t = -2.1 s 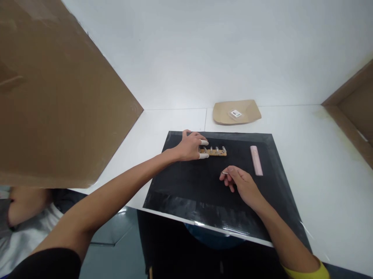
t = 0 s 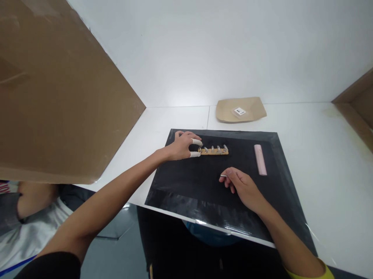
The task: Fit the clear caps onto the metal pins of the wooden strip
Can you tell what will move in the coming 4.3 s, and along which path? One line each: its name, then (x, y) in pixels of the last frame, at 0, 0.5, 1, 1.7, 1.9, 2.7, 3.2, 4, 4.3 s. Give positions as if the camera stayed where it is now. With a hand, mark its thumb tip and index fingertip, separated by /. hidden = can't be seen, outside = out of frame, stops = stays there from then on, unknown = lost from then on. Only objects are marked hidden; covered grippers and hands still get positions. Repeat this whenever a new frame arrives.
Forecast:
left hand: (199, 154)/(201, 147) (199, 151)/(200, 151) (199, 152)/(200, 150) (202, 160)/(202, 144) (203, 158)/(202, 147) (202, 155)/(201, 149) (201, 158)/(203, 144) (211, 158)/(209, 145) (212, 157)/(212, 145)

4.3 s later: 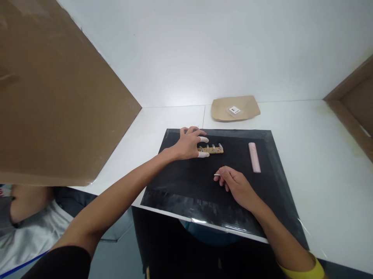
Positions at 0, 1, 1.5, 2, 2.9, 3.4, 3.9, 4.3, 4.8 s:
small thin metal rod: (217, 175) (233, 160) (231, 162) (230, 163) (216, 186) (212, 192) (228, 140) (224, 137) (223, 138)
left hand: (207, 156)/(208, 144) (197, 167)/(190, 147) (199, 172)/(179, 144) (196, 172)/(178, 145) (194, 137)/(207, 138) (196, 134)/(206, 134) (186, 189)/(188, 171) (193, 188)/(182, 170) unknown
right hand: (219, 167)/(216, 180) (235, 155)/(229, 155) (232, 155)/(225, 154) (232, 159)/(224, 158) (221, 181)/(213, 174) (217, 185)/(209, 180) (229, 135)/(232, 145) (225, 133)/(222, 140) (224, 134)/(224, 142)

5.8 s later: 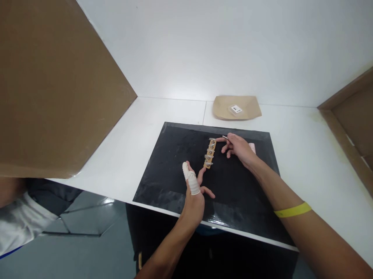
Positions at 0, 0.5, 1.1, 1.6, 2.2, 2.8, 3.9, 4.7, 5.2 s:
small thin metal rod: (226, 137) (234, 149) (237, 161) (247, 163) (245, 172) (244, 174) (246, 175) stops
left hand: (188, 172)/(186, 162) (179, 169)/(177, 156) (180, 160)/(173, 145) (184, 153)/(177, 136) (195, 157)/(198, 150) (197, 155)/(197, 154) (198, 157)/(196, 155) (197, 155)/(198, 153) (199, 162)/(203, 143)
right hand: (224, 132)/(228, 143) (234, 143)/(237, 156) (239, 155)/(239, 170) (248, 157)/(242, 169) (247, 169)/(238, 178) (247, 170)/(238, 179) (249, 172)/(239, 181) stops

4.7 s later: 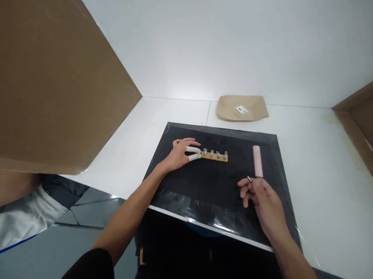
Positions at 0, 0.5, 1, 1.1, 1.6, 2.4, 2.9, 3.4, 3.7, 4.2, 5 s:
left hand: (200, 156)/(201, 154) (202, 164)/(205, 144) (201, 154)/(206, 154) (200, 154)/(206, 154) (202, 151)/(201, 153) (199, 151)/(202, 154) (205, 161)/(210, 149) (204, 157)/(212, 151) (204, 158)/(210, 152) (205, 158)/(209, 152) (204, 148)/(207, 150)
right hand: (254, 178)/(242, 185) (255, 178)/(243, 185) (258, 179)/(249, 188) stops

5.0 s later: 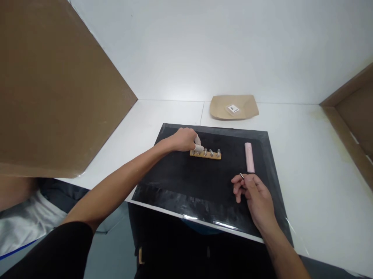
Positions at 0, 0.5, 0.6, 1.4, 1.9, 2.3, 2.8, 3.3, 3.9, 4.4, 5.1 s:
left hand: (198, 147)/(201, 149) (196, 150)/(198, 150) (195, 149)/(197, 150) (195, 146)/(193, 148) (194, 146)/(196, 148) (205, 156)/(206, 147) (204, 154)/(205, 154) (203, 153)/(203, 152) (204, 154)/(207, 153) (197, 152)/(198, 153) (197, 153)/(203, 154)

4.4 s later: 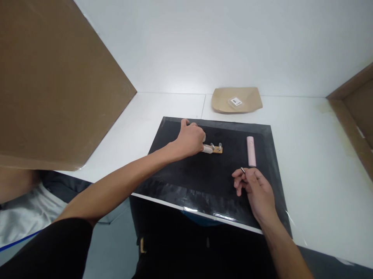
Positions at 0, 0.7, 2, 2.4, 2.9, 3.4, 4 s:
left hand: (198, 145)/(199, 147) (197, 146)/(204, 148) (196, 153)/(204, 142) (199, 153)/(204, 144) (203, 153)/(202, 143) (194, 152)/(195, 146) (191, 152)/(193, 152)

